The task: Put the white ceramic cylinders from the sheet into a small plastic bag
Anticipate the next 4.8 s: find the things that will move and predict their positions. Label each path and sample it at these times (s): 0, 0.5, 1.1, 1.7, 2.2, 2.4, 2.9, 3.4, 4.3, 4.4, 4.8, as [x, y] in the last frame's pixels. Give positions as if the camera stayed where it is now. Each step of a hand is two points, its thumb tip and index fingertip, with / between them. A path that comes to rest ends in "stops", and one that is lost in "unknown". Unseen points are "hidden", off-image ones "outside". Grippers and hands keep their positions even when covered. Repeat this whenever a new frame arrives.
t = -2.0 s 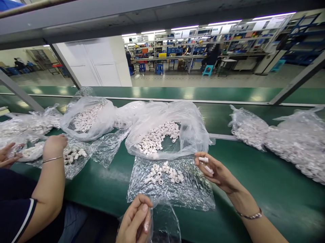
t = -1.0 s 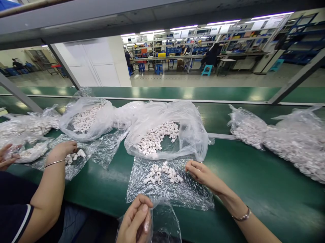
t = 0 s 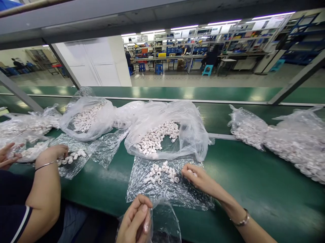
handful of white ceramic cylinders: [192, 173] [190, 173] [185, 175] [184, 174] hidden hidden hidden hidden hidden hidden hidden
handful of white ceramic cylinders: hidden hidden hidden hidden hidden hidden hidden [172, 171] [172, 175] [174, 173] [183, 167]
right hand: [182, 170]/[187, 178] [182, 168]/[186, 176] [179, 172]/[176, 169] [180, 169]/[177, 175] unknown

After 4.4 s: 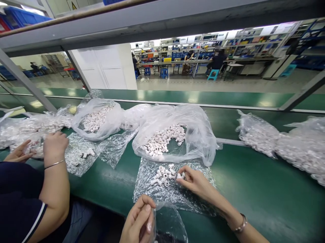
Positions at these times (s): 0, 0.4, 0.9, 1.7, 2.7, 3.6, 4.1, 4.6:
small clear plastic bag: [169, 224] [169, 225] [168, 225] [168, 225] [167, 227] [168, 228] [167, 227] [153, 218]
handful of white ceramic cylinders: [181, 176] [190, 171] [196, 170] [190, 171] [176, 170] [177, 178] [181, 209] hidden
left hand: [151, 201]/[155, 208] [151, 202]/[155, 209] [149, 202]/[154, 209] [149, 202]/[154, 209] [148, 203]/[153, 211] [149, 204]/[155, 210] [149, 205]/[153, 210] [141, 208]/[146, 213]
right hand: [178, 178]/[180, 176] [187, 166]/[185, 169] [188, 163]/[192, 172] [183, 166]/[182, 172] [173, 171]/[170, 164] [173, 178]/[174, 177] [175, 215]/[174, 211] outside

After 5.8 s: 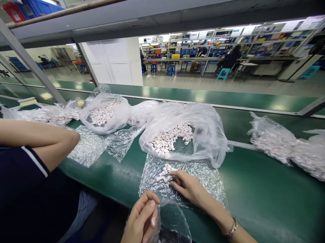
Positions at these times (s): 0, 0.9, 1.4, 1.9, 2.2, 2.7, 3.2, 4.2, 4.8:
small clear plastic bag: [173, 223] [173, 225] [174, 226] [174, 228] [172, 229] [171, 231] [169, 231] [149, 226] [166, 230]
handful of white ceramic cylinders: [172, 178] [181, 173] [180, 172] [191, 174] [177, 171] [191, 172] [171, 168] hidden hidden
left hand: [155, 198]/[160, 205] [154, 199]/[159, 206] [155, 200]/[161, 206] [155, 200]/[160, 206] [153, 202]/[159, 209] [152, 203]/[158, 209] [149, 204]/[154, 211] [144, 205]/[149, 211] [146, 201]/[150, 206]
right hand: [173, 181]/[170, 176] [177, 169]/[177, 173] [174, 171]/[175, 168] [184, 160]/[182, 169] [170, 171]/[171, 165] [186, 158]/[179, 165] [168, 167]/[164, 163] unknown

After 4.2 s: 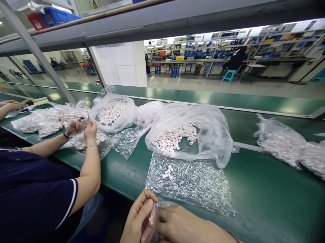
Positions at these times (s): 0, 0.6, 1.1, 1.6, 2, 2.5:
small clear plastic bag: [158, 217] [174, 222] stops
handful of white ceramic cylinders: [168, 173] [170, 175] [172, 171] [185, 169] [177, 174] [176, 177]

